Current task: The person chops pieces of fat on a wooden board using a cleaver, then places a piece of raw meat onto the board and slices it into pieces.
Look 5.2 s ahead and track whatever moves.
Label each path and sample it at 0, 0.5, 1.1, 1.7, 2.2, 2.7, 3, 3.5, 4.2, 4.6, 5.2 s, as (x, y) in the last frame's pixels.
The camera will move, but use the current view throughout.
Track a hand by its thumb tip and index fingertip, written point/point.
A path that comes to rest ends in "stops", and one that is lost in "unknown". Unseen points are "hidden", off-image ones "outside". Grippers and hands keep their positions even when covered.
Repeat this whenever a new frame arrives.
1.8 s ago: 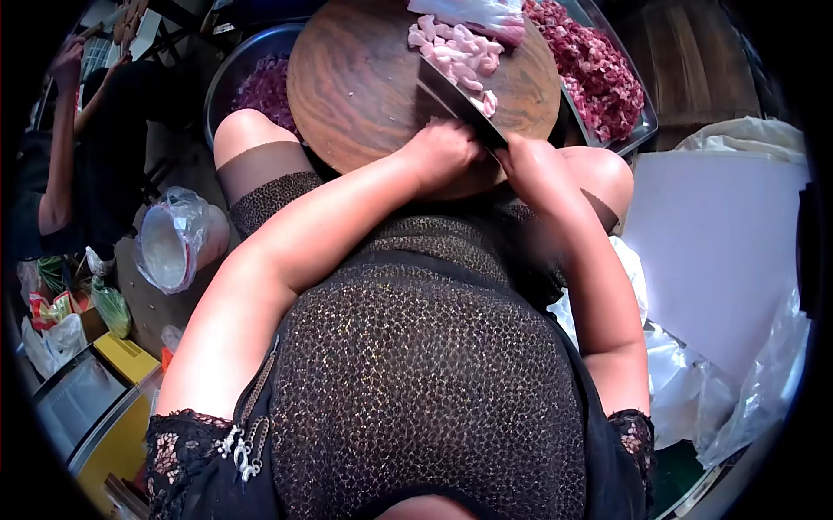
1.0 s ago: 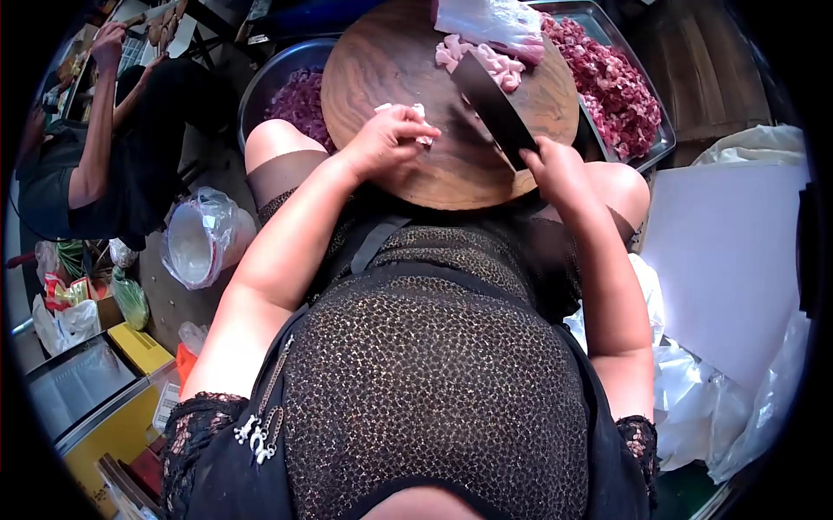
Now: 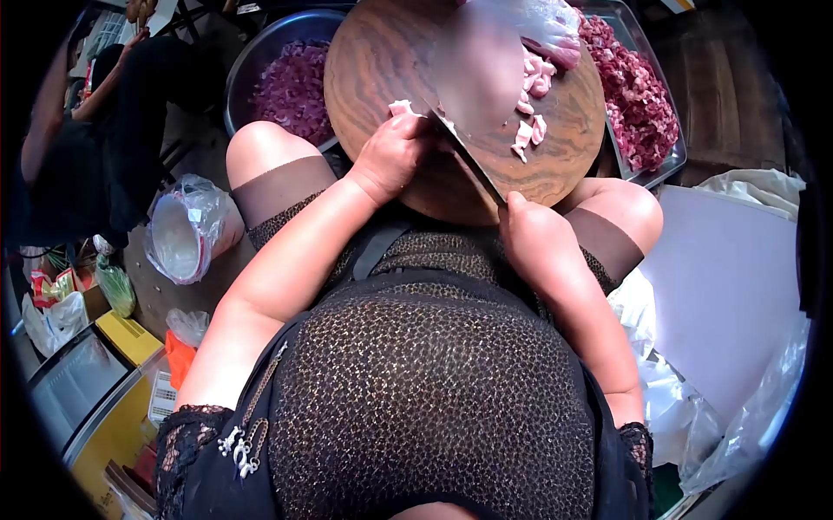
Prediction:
cleaver with wooden handle: (470, 159) (457, 65) (625, 85) (599, 89) (599, 95) (600, 94) (612, 99) (610, 95) (488, 139) (474, 141) (471, 100)
short strip of white fat: (406, 112) (430, 131) (482, 131) (444, 136) (459, 133) (456, 135) (480, 146) (480, 146) (463, 130) (456, 131) (445, 132)
left hand: (432, 149)/(441, 144) (403, 113)/(412, 101) (465, 126)/(467, 98) (455, 102)/(448, 102) (454, 139)/(446, 119) (436, 150)/(426, 137) (489, 138)/(464, 119) (508, 99)/(492, 92) (451, 138)/(455, 127) (449, 139)/(468, 120) (437, 129)/(425, 99)
right hand: (508, 211)/(515, 215) (492, 122)/(497, 119) (618, 126)/(612, 132) (599, 132)/(598, 146) (598, 137)/(600, 155) (599, 137)/(599, 154) (610, 134)/(607, 148) (606, 130)/(606, 147) (527, 202)/(526, 186) (524, 192)/(528, 192) (517, 164)/(526, 168)

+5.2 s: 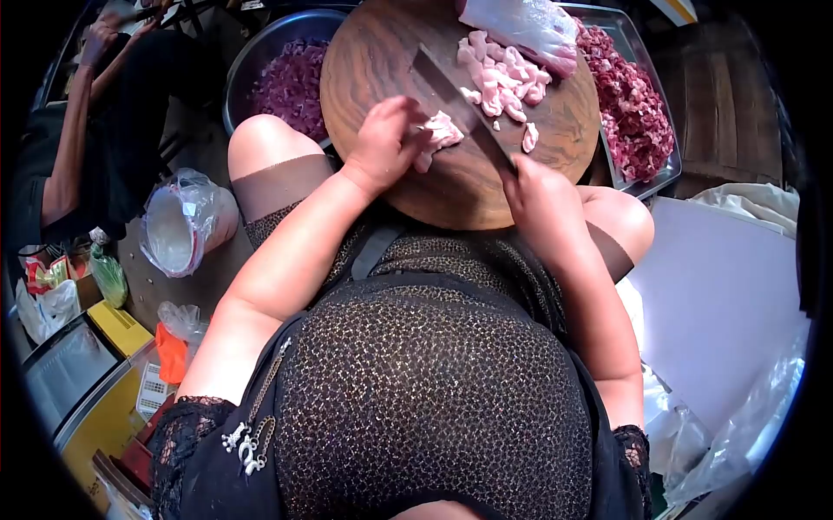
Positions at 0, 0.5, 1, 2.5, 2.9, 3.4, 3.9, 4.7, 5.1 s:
cleaver with wooden handle: (463, 107) (403, 78) (454, 155) (507, 112) (634, 133) (481, 141) (488, 154) (401, 101) (433, 173)
left hand: (429, 134)/(419, 104) (432, 152)/(442, 135) (428, 150)/(429, 152) (421, 171)/(416, 128) (536, 157)/(528, 144) (360, 98)/(353, 70) (397, 165)/(403, 135) (417, 173)/(424, 156) (415, 166)/(425, 153)
right hand: (506, 172)/(515, 175) (455, 132)/(461, 133) (497, 207)/(509, 211) (529, 183)/(533, 179) (618, 181)/(612, 192) (509, 208)/(503, 206) (518, 221)/(516, 212) (450, 157)/(454, 156) (482, 230)/(490, 234)

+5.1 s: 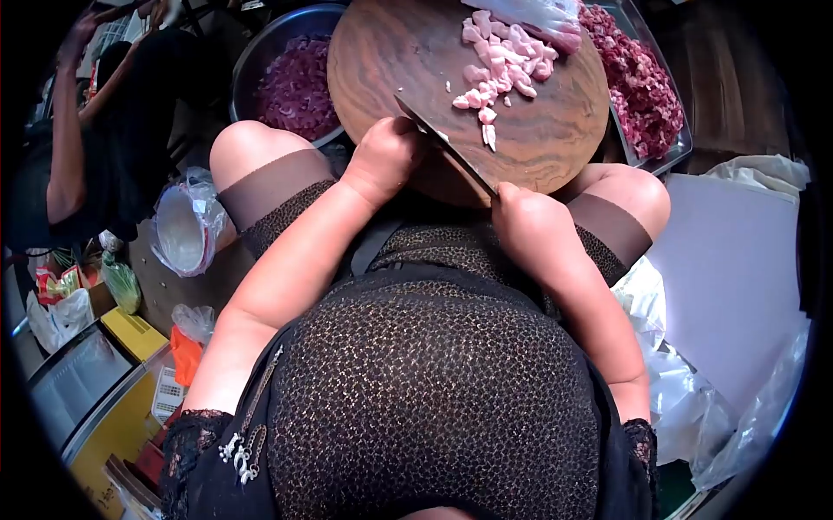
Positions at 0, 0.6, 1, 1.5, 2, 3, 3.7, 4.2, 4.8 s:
cleaver with wooden handle: (446, 147) (533, 43) (626, 58) (606, 42) (621, 46) (612, 60) (603, 62) (608, 57) (598, 63)
pale fat strip: hidden hidden hidden hidden hidden (461, 104) (452, 108) (446, 116) (440, 125)
pale fat strip: hidden hidden hidden hidden hidden hidden hidden (535, 74) (483, 98)
left hand: (427, 144)/(437, 130) (481, 121)/(466, 61) (514, 165)/(520, 144) (326, 1)/(326, 17) (457, 58)/(472, 50) (426, 150)/(403, 140) (421, 130)/(417, 115) (513, 70)/(521, 66) (471, 98)/(458, 91)
right hand: (500, 203)/(509, 208) (557, 115)/(553, 110) (617, 101)/(618, 118) (604, 93)/(602, 104) (612, 90)/(611, 101) (607, 104)/(605, 118) (600, 109)/(595, 120) (604, 97)/(602, 111) (596, 104)/(597, 119)

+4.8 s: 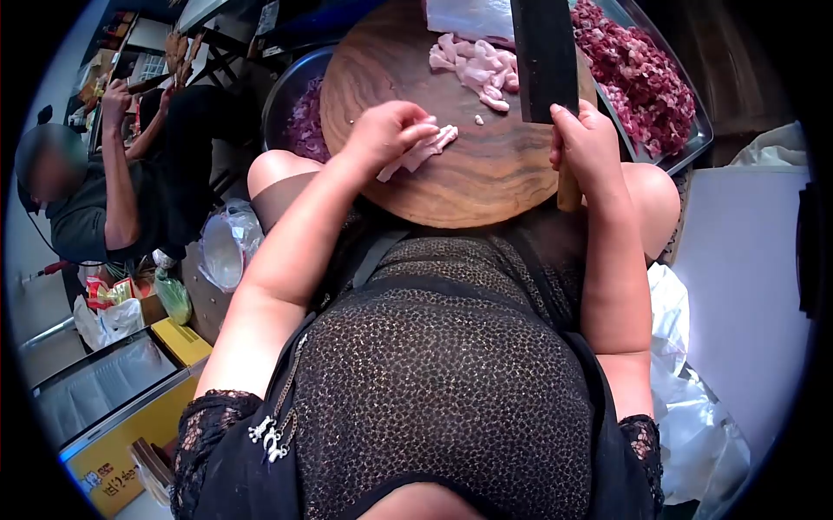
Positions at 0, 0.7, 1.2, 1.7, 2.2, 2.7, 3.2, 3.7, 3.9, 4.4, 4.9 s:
cleaver with wooden handle: (545, 58) (469, 126) (561, 53) (538, 58) (539, 58) (532, 62) (553, 55) (540, 65) (535, 68) (465, 116) (438, 123)
pale fat strip: (424, 125) (398, 145) stops
pale fat strip: hidden hidden hidden (451, 78) (453, 81) (399, 130) (396, 134) stops
pale fat strip: hidden hidden hidden (487, 95) (487, 95) (487, 95) (494, 99) (404, 125) (391, 123) (389, 124) (375, 139)
left hand: (434, 124)/(425, 120) (376, 172)/(364, 161) (479, 81)/(477, 71) (413, 71)/(416, 68) (436, 90)/(434, 80) (399, 116)/(391, 105) (493, 106)/(486, 92) (381, 124)/(378, 116) (366, 120)/(348, 118) (406, 114)/(400, 100) (372, 137)/(367, 129)
right hand: (552, 104)/(558, 120) (508, 170)/(511, 176) (566, 101)/(568, 113) (550, 105)/(558, 121) (550, 109)/(555, 124) (545, 113)/(553, 128) (561, 105)/(560, 119) (555, 117)/(559, 131) (552, 124)/(556, 138) (496, 168)/(500, 181) (480, 181)/(484, 172)

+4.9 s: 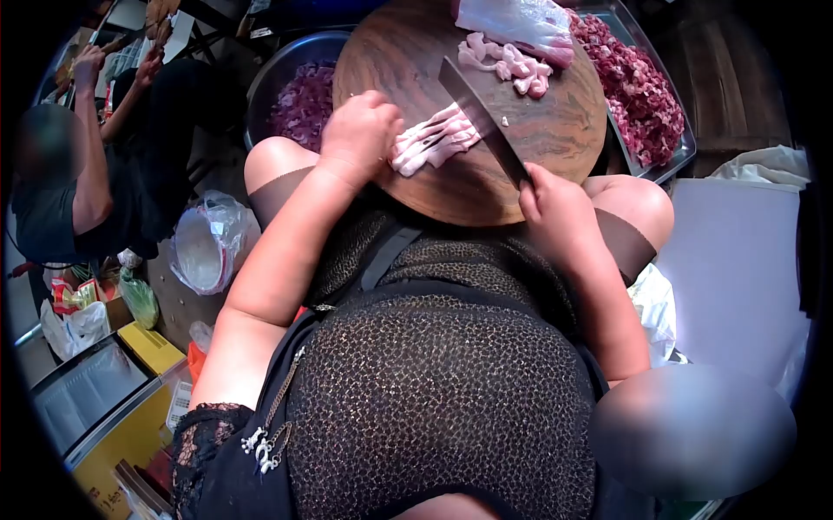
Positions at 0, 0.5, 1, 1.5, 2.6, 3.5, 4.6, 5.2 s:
cleaver with wooden handle: (484, 121) (467, 130) (487, 116) (469, 140) (401, 74) (404, 64) (434, 161) (386, 123)
left hand: (398, 127)/(392, 118) (462, 122)/(468, 115) (455, 127)/(453, 120) (449, 133)/(454, 128) (429, 144)/(436, 134) (408, 172)/(395, 125) (400, 172)/(412, 162) (407, 167)/(406, 158)
right hand: (524, 182)/(524, 174) (513, 188)/(518, 186) (526, 166)/(533, 168) (512, 186)/(523, 194) (448, 122)/(457, 125) (445, 113)/(457, 116) (481, 207)/(496, 209) (434, 163)/(452, 164)

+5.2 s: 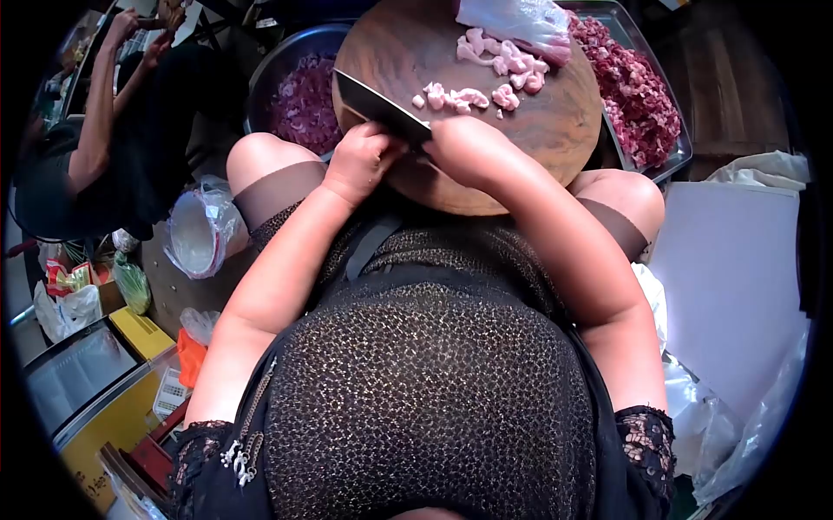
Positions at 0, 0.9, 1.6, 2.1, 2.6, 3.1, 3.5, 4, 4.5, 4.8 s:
cleaver with wooden handle: (381, 108) (641, 50) (473, 150) (545, 75) (508, 97) (532, 89) (531, 88) (503, 107) (509, 96) (533, 77)
clump of pale pink fat strips: (502, 58) (502, 58) (408, 42) stops
heap of diced fat: (469, 97) (563, 98) (567, 95) (567, 95) (567, 95) (567, 95) (567, 95) (567, 95) (567, 95) hidden
long fat strip with red tip: hidden hidden hidden (486, 28) (465, 131) (479, 122) stops
pink strip of fatty meat: hidden hidden hidden hidden (390, 72) (394, 61) (460, 109) (453, 112) (439, 117) (469, 106)
left hand: (400, 153)/(399, 145) (568, 108)/(587, 101) (420, 25)/(413, 27) (464, 1)/outside (428, 159)/(414, 153) (391, 71)/(385, 64) (466, 123)/(451, 102) (439, 126)/(438, 105) (453, 104)/(439, 98) (478, 112)/(464, 111)
right hand: (426, 148)/(444, 150) (637, 84)/(632, 99) (532, 183)/(532, 177) (567, 117)/(569, 130) (540, 133)/(552, 149) (555, 124)/(561, 142) (556, 125)/(562, 141) (534, 143)/(540, 153) (537, 139)/(543, 150) (553, 117)/(559, 134)

